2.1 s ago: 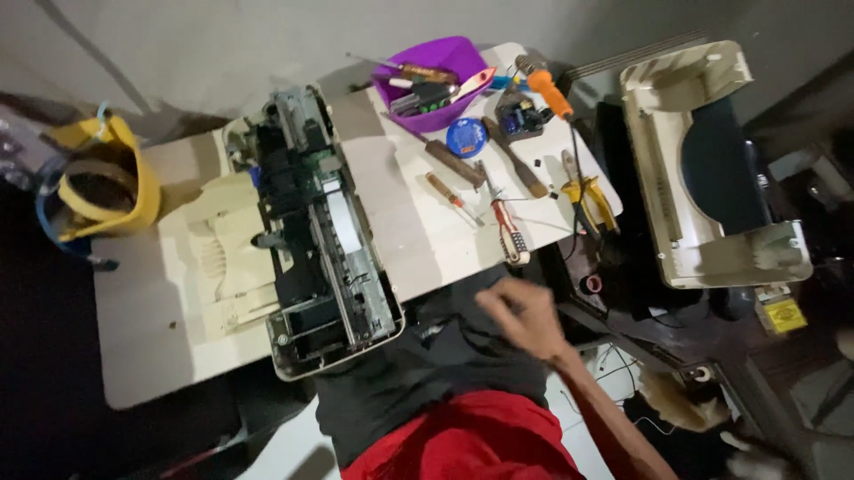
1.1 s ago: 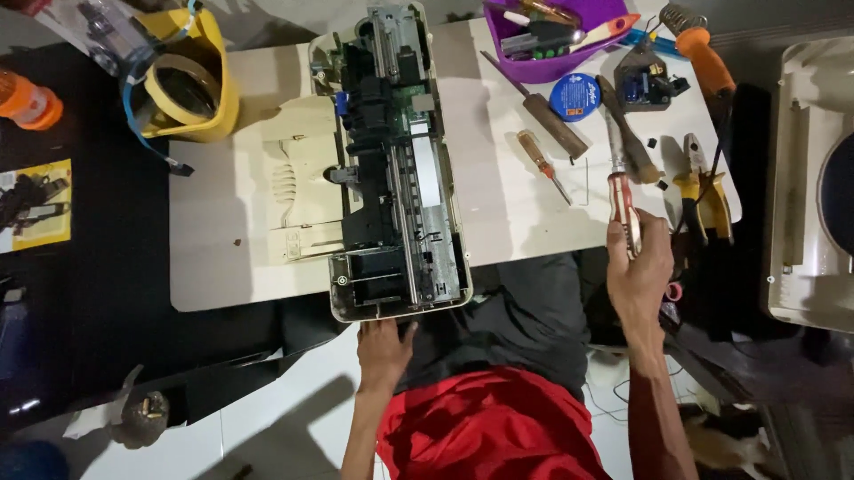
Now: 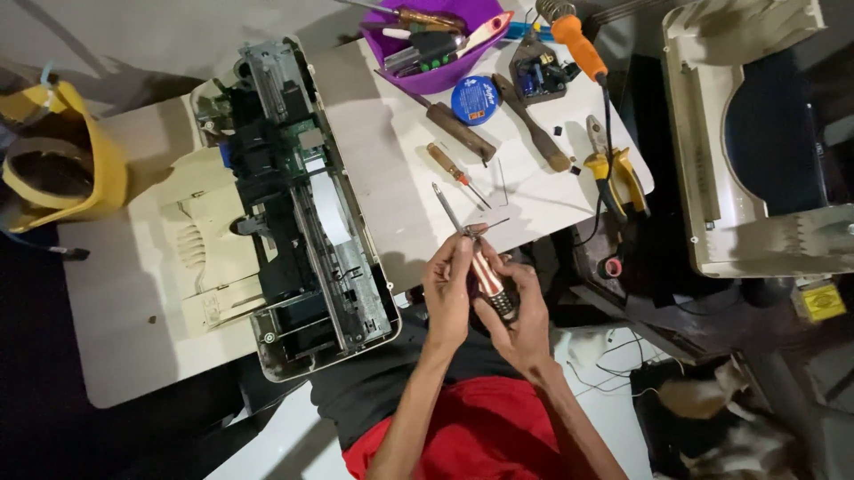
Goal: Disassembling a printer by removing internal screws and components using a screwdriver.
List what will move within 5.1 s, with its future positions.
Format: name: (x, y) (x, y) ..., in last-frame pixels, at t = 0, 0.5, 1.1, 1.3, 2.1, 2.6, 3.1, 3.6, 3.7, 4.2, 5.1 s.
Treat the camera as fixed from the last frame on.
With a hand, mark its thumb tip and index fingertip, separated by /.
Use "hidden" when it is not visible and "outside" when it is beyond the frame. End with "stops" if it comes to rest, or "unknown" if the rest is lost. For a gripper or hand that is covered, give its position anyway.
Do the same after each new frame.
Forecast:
stars-and-stripes handled screwdriver: (480, 264) (477, 276) (464, 288) (462, 292) (506, 273) (488, 281) (475, 284) (472, 287) (460, 287) (387, 280) (442, 281)
thin dark metal pin: (495, 223) (495, 242) (527, 170) (498, 159) stops
left hand: (470, 239)/(488, 220) (478, 257)/(490, 256) (467, 245)/(483, 255) (464, 254)/(487, 258) (495, 321)/(447, 254) outside/(341, 441) unknown
right hand: (477, 300)/(498, 272) (493, 245)/(490, 247) (530, 176)/(532, 179) (523, 179)/(532, 165) (517, 278)/(502, 274) (499, 284)/(487, 269) (495, 289)/(483, 270) (498, 292)/(485, 270) (491, 297)/(482, 269) (461, 234)/(470, 195) (466, 276)/(466, 255)

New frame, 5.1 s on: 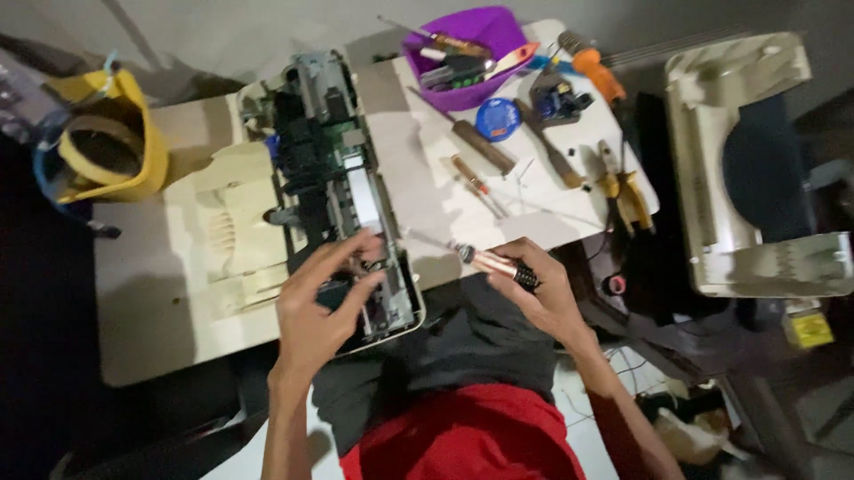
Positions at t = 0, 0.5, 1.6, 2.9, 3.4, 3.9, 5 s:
stars-and-stripes handled screwdriver: (487, 263) (560, 192) (419, 221) (392, 235) stops
small silver hex key: (519, 195) (519, 195) hidden (530, 186) (527, 176) (352, 249) (335, 271)
left hand: (379, 273)/(368, 229) (217, 269)/(206, 251) (193, 281)/(194, 271) (198, 283)/(203, 272) (195, 282)/(201, 271) (323, 260)/(324, 250) (359, 272)/(357, 270)
right hand: (491, 276)/(492, 256) (550, 216)/(561, 192) (463, 224)/(480, 193) (528, 182)/(529, 180) (535, 169)/(537, 182) (373, 246)/(362, 235) (354, 263)/(349, 268)

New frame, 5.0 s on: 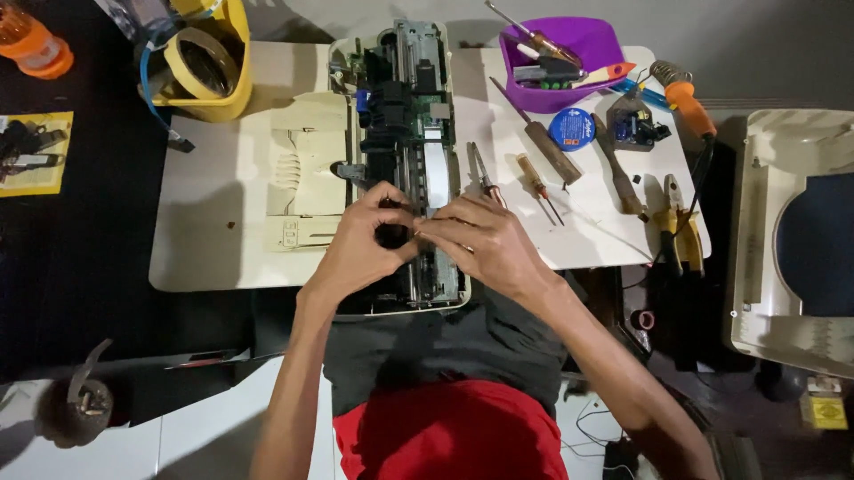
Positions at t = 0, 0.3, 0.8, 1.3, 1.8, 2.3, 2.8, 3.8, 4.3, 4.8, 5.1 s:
small silver hex key: (418, 227) (411, 222) hidden hidden hidden hidden hidden (592, 191) (630, 192) (616, 190) (587, 191)
left hand: (422, 239)/(422, 236) (417, 230)/(421, 242) (424, 236)/(426, 244) (423, 230)/(420, 250) (416, 231)/(410, 247) (423, 235)/(425, 232) (386, 231)/(391, 207) outside unknown
right hand: (427, 227)/(421, 231) (415, 230)/(433, 233) (419, 232)/(430, 249) (405, 231)/(426, 256) (419, 248)/(446, 267) (417, 245)/(428, 243) (420, 235)/(413, 227) (589, 207)/(592, 198) (598, 202)/(602, 190) (598, 206)/(597, 196) (593, 208)/(589, 199)

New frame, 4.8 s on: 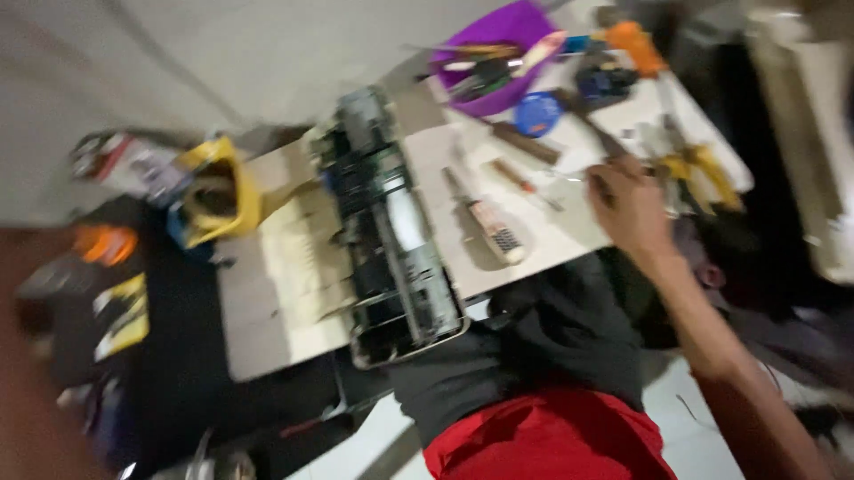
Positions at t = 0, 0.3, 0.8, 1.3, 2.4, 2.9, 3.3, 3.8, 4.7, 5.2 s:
small silver hex key: (570, 177) (554, 183) stops
small red precision screwdriver: hidden hidden hidden (43, 214) (383, 275) (383, 277) (383, 279) (379, 281) hidden hidden
left hand: (76, 230)/(70, 240) (65, 234)/outside (69, 231)/(32, 245) (31, 237)/(28, 230) (389, 292)/(384, 278) (391, 292)/(387, 275) (392, 294)/(386, 275) (397, 295)/(390, 282) (397, 293)/(383, 293) (400, 286)/(384, 293)
right hand: (591, 183)/(586, 173) (582, 188)/(575, 180) (580, 186)/(573, 179) (559, 185)/(553, 173) (379, 275)/(370, 260) (378, 275)/(373, 264) (380, 282)/(382, 273) (375, 292)/(358, 278) (347, 261)/(335, 272) (352, 276)/(358, 275)

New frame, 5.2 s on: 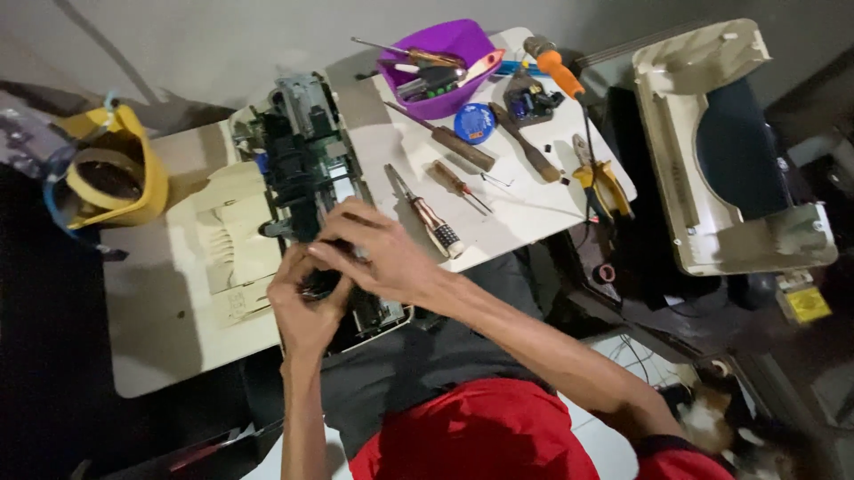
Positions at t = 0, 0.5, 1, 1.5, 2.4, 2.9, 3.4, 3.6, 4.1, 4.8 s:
left hand: (358, 263)/(341, 270) (359, 261)/(356, 250) (351, 258)/(343, 251) (355, 261)/(350, 259) (358, 262)/(351, 247) (352, 263)/(348, 260) stops
right hand: (316, 244)/(321, 245) (343, 257)/(335, 241) (336, 255)/(325, 236) (328, 266)/(324, 243) (337, 254)/(319, 234) (327, 263)/(311, 242) (325, 261)/(313, 242) (325, 263)/(305, 249) (326, 258)/(301, 247) (328, 259)/(315, 241)

